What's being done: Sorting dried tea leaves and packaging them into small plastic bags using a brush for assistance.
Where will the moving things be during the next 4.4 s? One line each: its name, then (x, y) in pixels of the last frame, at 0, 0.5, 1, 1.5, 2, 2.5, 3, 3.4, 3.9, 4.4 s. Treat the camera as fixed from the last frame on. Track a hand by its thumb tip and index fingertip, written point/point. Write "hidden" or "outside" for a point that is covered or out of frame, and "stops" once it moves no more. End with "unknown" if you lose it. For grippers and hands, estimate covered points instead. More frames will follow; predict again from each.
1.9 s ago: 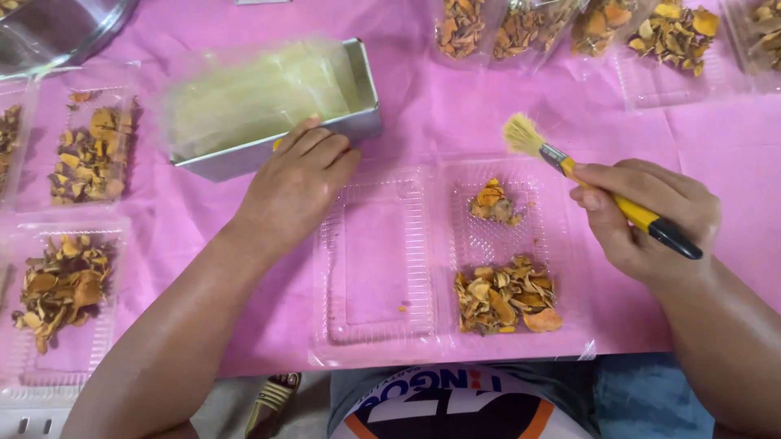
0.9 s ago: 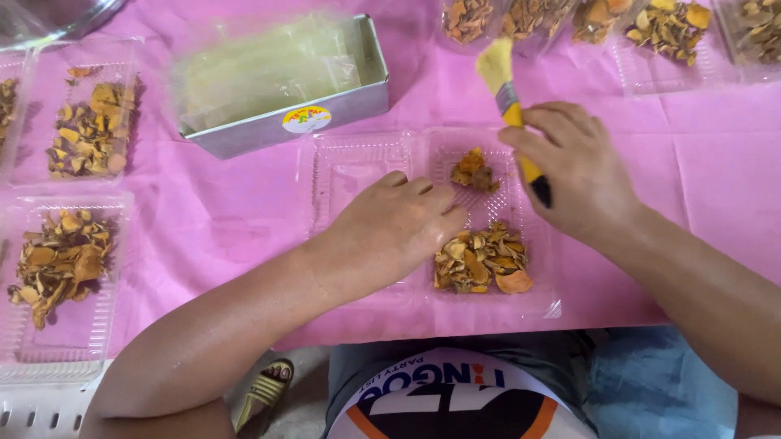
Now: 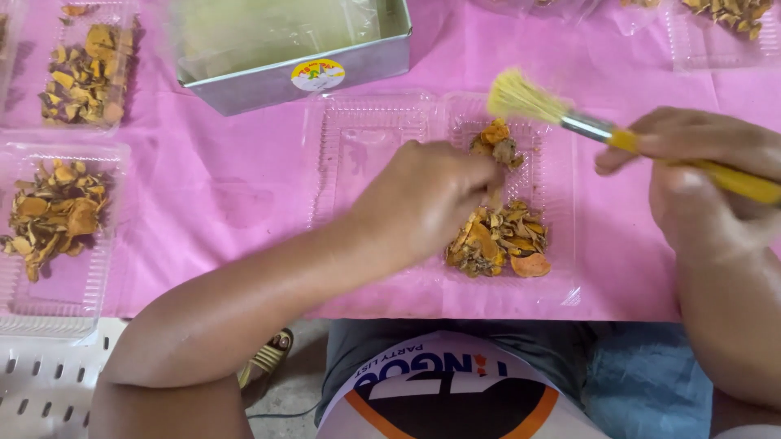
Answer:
yellow-handled paintbrush: (635, 141) (628, 191) (669, 110) (657, 121) (590, 117) (589, 155) (587, 160) (554, 161) (535, 146) (530, 130)
metal loaf tin holding plastic bags: (293, 46) (293, 46) (293, 46) (293, 46) (293, 46) (293, 46) (293, 46) (292, 27) (240, 12) (217, 5)
open clear clamshell container with dried slices: (442, 195) (442, 195) (442, 195) (442, 195) (451, 176) (447, 177) (423, 152) stops
left hand: (488, 201)/(498, 190) (484, 164)/(490, 79) (497, 154)/(525, 104) (492, 159)/(498, 157) (475, 195)/(473, 199) (485, 261)/(479, 242) (331, 153)/(360, 122) (244, 74)/(254, 89) (223, 69)/(239, 83) (218, 65)/(230, 70)
right hand: (668, 163)/(643, 141) (675, 194)/(621, 181) (709, 111)/(672, 96) (673, 123)/(652, 110) (579, 127)/(570, 105) (582, 167)/(575, 147) (580, 177)/(573, 153) (547, 179)/(541, 158) (526, 160)/(515, 146) (517, 147)/(515, 132)

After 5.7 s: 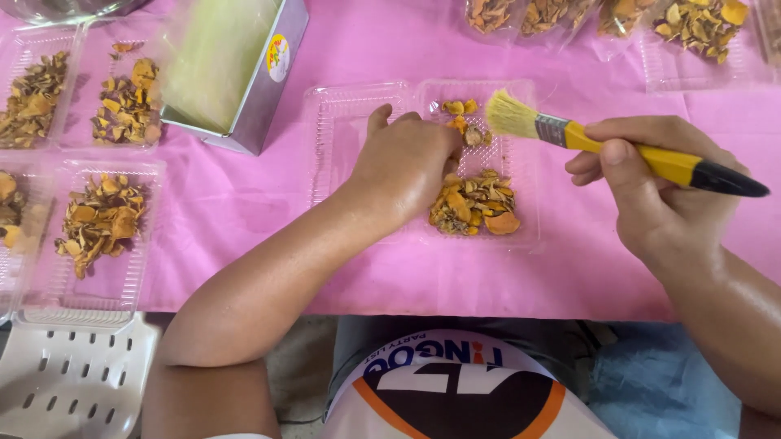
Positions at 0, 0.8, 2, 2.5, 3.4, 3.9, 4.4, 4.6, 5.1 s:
yellow-handled paintbrush: (616, 146) (600, 203) (652, 120) (640, 125) (634, 132) (584, 254) (586, 214) (667, 192) (659, 198)
pale yellow dried slice: hidden (463, 138) (468, 94) hidden hidden hidden hidden hidden hidden
long amber dried slice: hidden hidden hidden hidden hidden hidden (468, 161) (463, 128) (454, 120)
left hand: (423, 166)/(443, 178) (461, 133)/(461, 127) (470, 89)/(476, 95) (435, 174)/(468, 179) (427, 194)/(444, 206) (443, 186)/(479, 159) (448, 170)/(466, 134) (440, 127)/(454, 112) (473, 185)/(467, 197)
right hand: (611, 140)/(593, 130) (613, 199)/(585, 183) (681, 105)/(657, 118) (674, 109)/(657, 113) (657, 115)/(634, 121) (589, 255)/(569, 240) (588, 224)/(576, 210) (676, 196)/(666, 180) (671, 204)/(662, 189)

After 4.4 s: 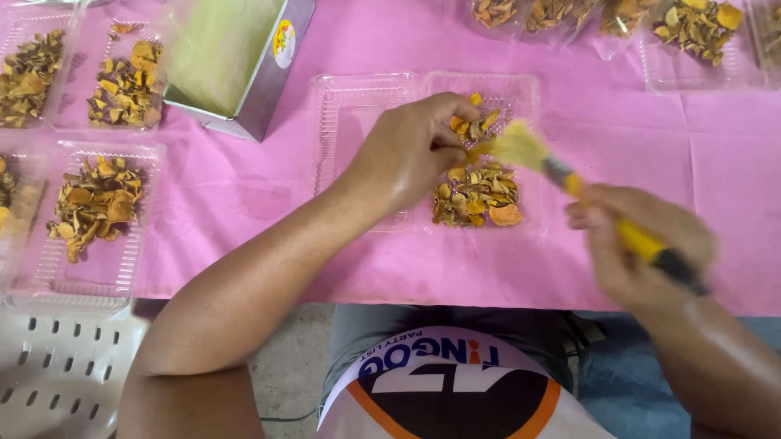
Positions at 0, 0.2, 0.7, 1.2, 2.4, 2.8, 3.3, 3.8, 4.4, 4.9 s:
yellow-handled paintbrush: (596, 204) (673, 184) (664, 191) (670, 199) (659, 188) (633, 180) (651, 185) (646, 190) (645, 198) (583, 228)
round orange dried slice: (505, 215) (505, 215) (505, 215) (510, 218) (502, 161) (507, 141) (483, 99) (480, 125) stops
long amber dried slice: (480, 151) (474, 119) (464, 112) (464, 112) (464, 112) hidden hidden hidden hidden hidden
left hand: (460, 159)/(478, 124) (451, 117)/(465, 103) (480, 177)/(474, 188) (479, 210)/(489, 220) (488, 173)/(485, 176) (493, 157)/(494, 152) (460, 102)/(464, 117) (436, 146)/(446, 157) (418, 179)/(463, 181) (471, 168)/(473, 188)
right hand: (597, 213)/(585, 201) (682, 187)/(672, 173) (676, 196)/(667, 182) (681, 200)/(672, 186) (682, 193)/(659, 180) (663, 169)/(639, 183) (678, 179)/(653, 178) (670, 185)/(646, 179) (658, 192)/(640, 185) (595, 236)/(583, 210)

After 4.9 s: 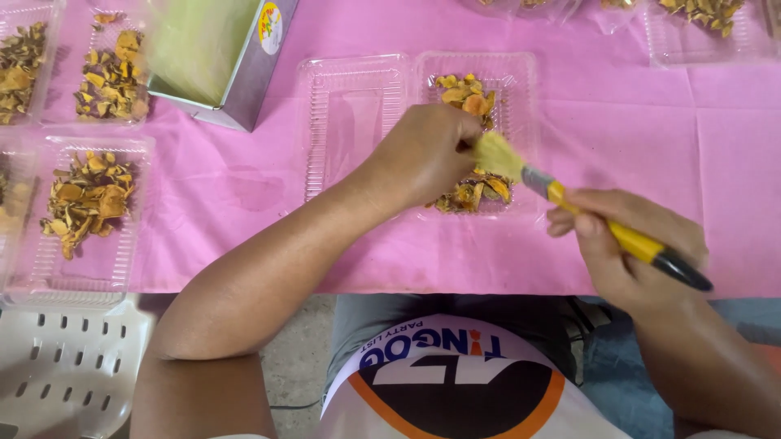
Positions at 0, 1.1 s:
yellow-handled paintbrush: (583, 210) (661, 167)
left hand: (467, 151)/(469, 172) (451, 122)/(461, 142)
right hand: (595, 218)/(583, 191) (692, 162)/(664, 157)

